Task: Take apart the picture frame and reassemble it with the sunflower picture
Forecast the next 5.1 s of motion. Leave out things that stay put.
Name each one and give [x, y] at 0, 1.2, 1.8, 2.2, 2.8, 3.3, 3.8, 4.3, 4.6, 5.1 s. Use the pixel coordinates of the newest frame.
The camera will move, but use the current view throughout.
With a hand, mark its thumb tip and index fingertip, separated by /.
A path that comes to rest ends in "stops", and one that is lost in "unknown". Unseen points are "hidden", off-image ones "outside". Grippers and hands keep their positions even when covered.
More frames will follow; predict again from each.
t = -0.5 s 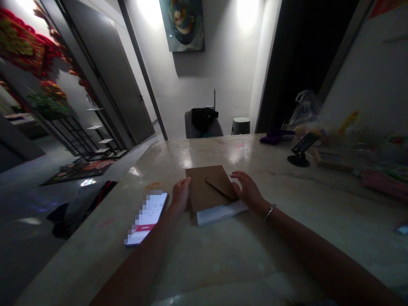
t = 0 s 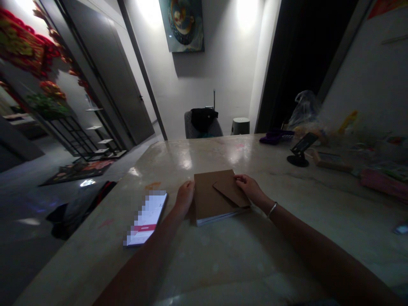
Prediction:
white picture frame: [221, 218] [220, 202] [221, 199] [220, 198] stops
left hand: [194, 182]/[198, 186] [199, 191]/[203, 186] [199, 196]/[207, 188] [199, 197]/[208, 187] [203, 198]/[206, 187] [204, 198]/[207, 185] [200, 196]/[208, 186] [201, 195]/[206, 185] stops

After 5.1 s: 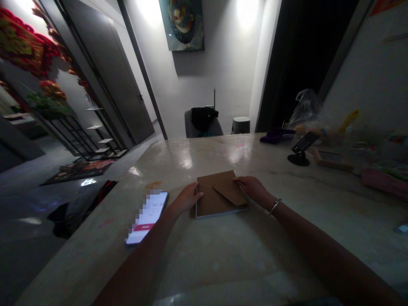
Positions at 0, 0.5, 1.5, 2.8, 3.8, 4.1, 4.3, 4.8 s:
left hand: [203, 194]/[205, 185] [203, 194]/[204, 185] [202, 194]/[203, 184] [210, 192]/[210, 182] [198, 183]/[196, 178] [198, 184]/[199, 178] [199, 185]/[199, 179] [199, 185]/[196, 171]
right hand: [238, 183]/[232, 181] [236, 185]/[231, 185] [236, 187]/[229, 181] [235, 187]/[229, 182] [233, 183]/[231, 178] [229, 190]/[228, 180] [230, 190]/[228, 181] [234, 185]/[232, 168]

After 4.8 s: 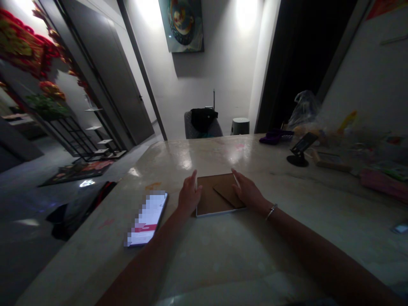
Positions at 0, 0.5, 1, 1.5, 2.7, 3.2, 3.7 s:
white picture frame: [218, 195] [219, 195] [219, 195] [219, 195] [229, 189] [224, 194] [225, 194]
left hand: [199, 186]/[196, 172] [200, 189]/[198, 170] [200, 189]/[197, 172] [196, 184]/[196, 185] [207, 192]/[206, 183] [206, 191]/[205, 184] [202, 178]/[206, 198]
right hand: [234, 185]/[232, 169] [239, 183]/[237, 166] [235, 185]/[232, 170] [227, 198]/[222, 188] [236, 225]/[230, 233] [235, 180]/[235, 194] [244, 173]/[242, 190]

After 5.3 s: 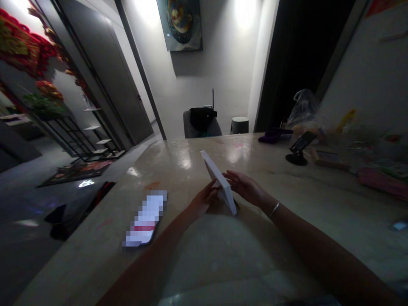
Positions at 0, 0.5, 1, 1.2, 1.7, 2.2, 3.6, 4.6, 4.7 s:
brown backing board with stand: hidden [202, 189] [211, 194] [211, 196] [216, 194] [217, 189] [222, 184] [213, 197] [213, 198]
white picture frame: [219, 181] [202, 191] [211, 196] [211, 198] [216, 196] [217, 191] [222, 186] [213, 198] [213, 200]
right hand: [236, 176]/[227, 173] [226, 187]/[220, 188] [227, 184]/[224, 185] [225, 191]/[222, 186] [227, 199]/[219, 184] [228, 194]/[224, 178] [231, 188]/[227, 184] [226, 199]/[220, 194] [224, 200]/[220, 193]

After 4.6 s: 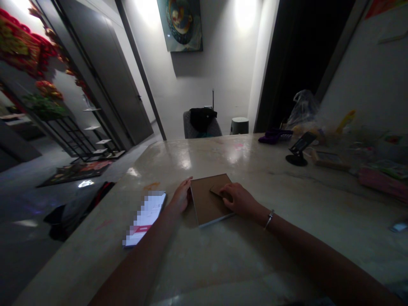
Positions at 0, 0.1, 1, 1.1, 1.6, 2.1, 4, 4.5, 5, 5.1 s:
brown backing board with stand: [213, 197] [213, 199] [214, 199] [214, 199] [215, 198] [218, 193] [211, 195] [231, 181] [247, 171] [250, 169]
left hand: [193, 182]/[193, 177] [191, 181]/[194, 179] [191, 181]/[193, 181] [191, 181]/[194, 181] [192, 182]/[194, 179] [196, 192]/[196, 174] unknown
right hand: [225, 200]/[220, 195] [224, 201]/[220, 194] [224, 200]/[220, 193] [224, 200]/[220, 193] [225, 199]/[220, 193] [227, 194]/[224, 188] [223, 196]/[220, 190] unknown

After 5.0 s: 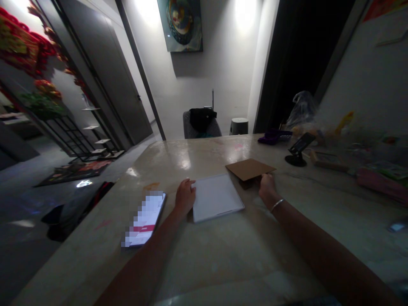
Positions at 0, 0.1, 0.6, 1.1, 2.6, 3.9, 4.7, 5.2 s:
left hand: [193, 188]/[196, 182] [193, 187]/[195, 182] [195, 186]/[196, 183] [199, 188]/[198, 185] [209, 187]/[207, 189] unknown

